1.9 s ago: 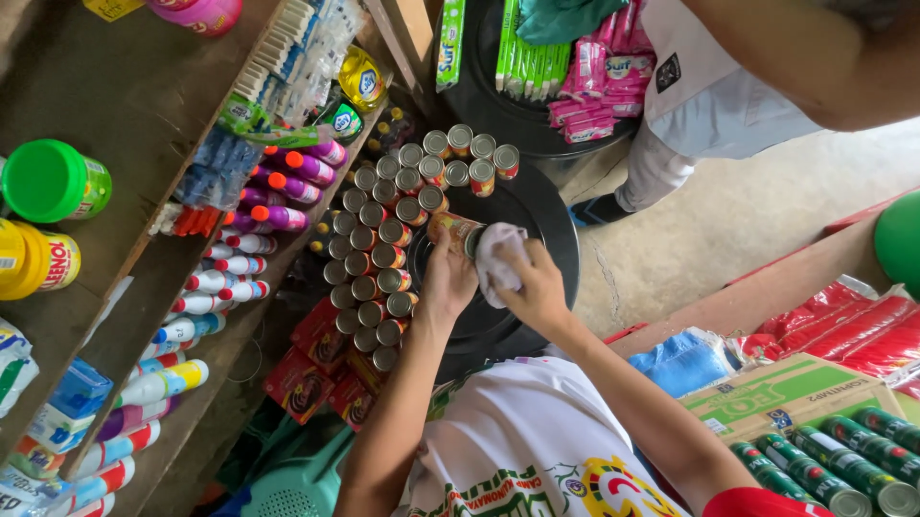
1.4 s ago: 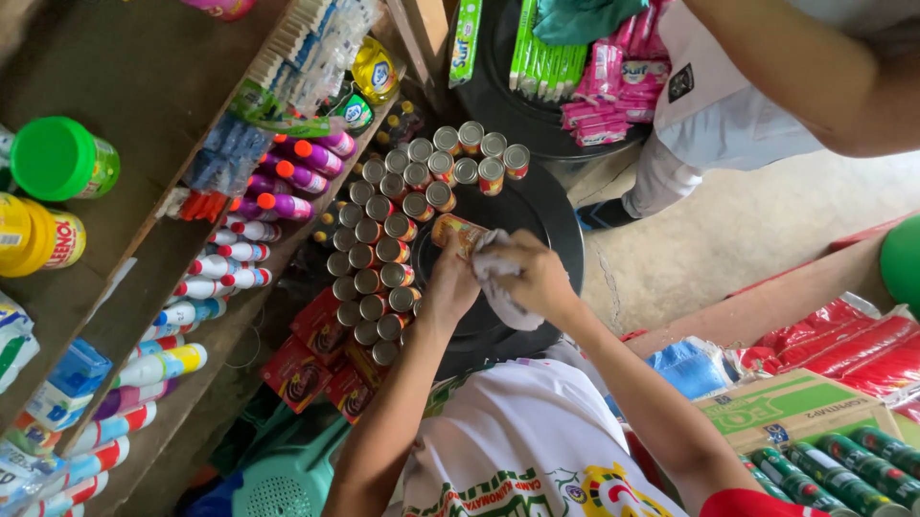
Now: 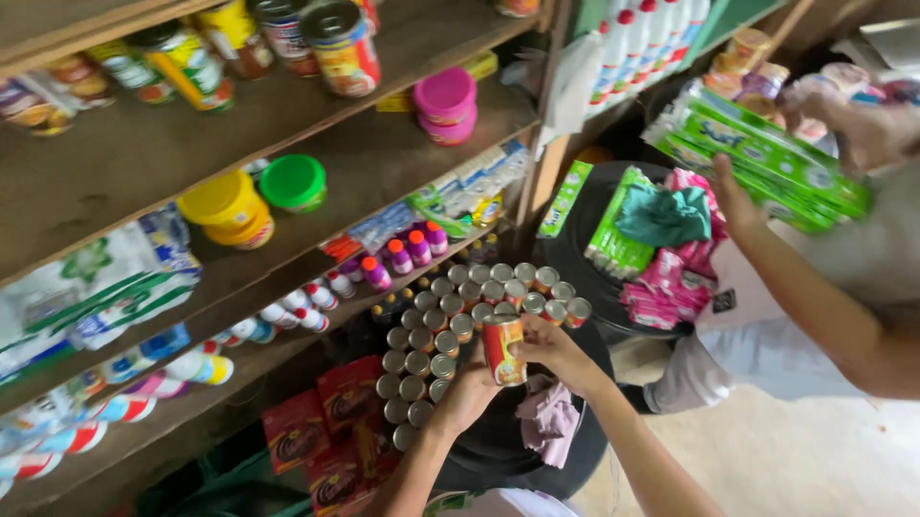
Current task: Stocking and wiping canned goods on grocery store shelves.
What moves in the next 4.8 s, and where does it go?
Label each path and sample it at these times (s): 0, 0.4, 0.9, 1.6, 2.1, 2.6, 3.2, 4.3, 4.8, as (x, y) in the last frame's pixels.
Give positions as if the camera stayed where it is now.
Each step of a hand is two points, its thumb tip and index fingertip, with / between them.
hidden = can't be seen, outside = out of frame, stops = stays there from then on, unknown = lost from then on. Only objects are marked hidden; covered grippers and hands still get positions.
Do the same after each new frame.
small red-orange Lucky 7 can: (505, 350) (425, 315) (156, 18) outside outside outside outside hidden hidden
left hand: (502, 375)/(509, 322) (416, 342)/(394, 302) (237, 253)/(208, 229) (222, 215)/(169, 185) (229, 216)/(171, 185) (233, 216)/(172, 184) (234, 213)/(170, 181) (178, 261)/(170, 272) unknown
right hand: (512, 351)/(503, 328) (431, 327)/(423, 281) (170, 53)/outside outside outside outside outside (598, 308)/(592, 309) (570, 322)/(559, 293)

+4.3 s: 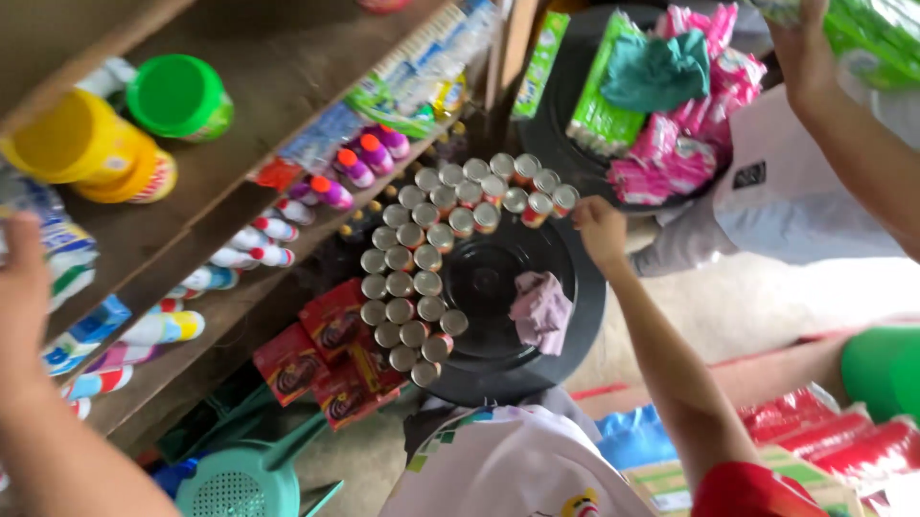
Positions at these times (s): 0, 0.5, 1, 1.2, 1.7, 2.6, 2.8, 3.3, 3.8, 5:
pale lilac wiping cloth: (540, 310) (540, 310) (540, 310) (540, 310) (540, 310) (525, 286) (549, 273) (564, 278) (558, 318) (562, 313)
small red-orange Lucky 7 can: (536, 210) (540, 208) (553, 201) (550, 205) (524, 247) (466, 343) (475, 328) (504, 318) (521, 326) (515, 312)
right hand: (582, 206)/(575, 206) (549, 218)/(536, 188) (539, 218)/(535, 203) (540, 216)/(537, 204) (514, 254)/(517, 242) (543, 284)/(540, 279) (568, 286)/(558, 267) (575, 276)/(554, 261) (583, 328)/(580, 307) (543, 344)/(527, 324)

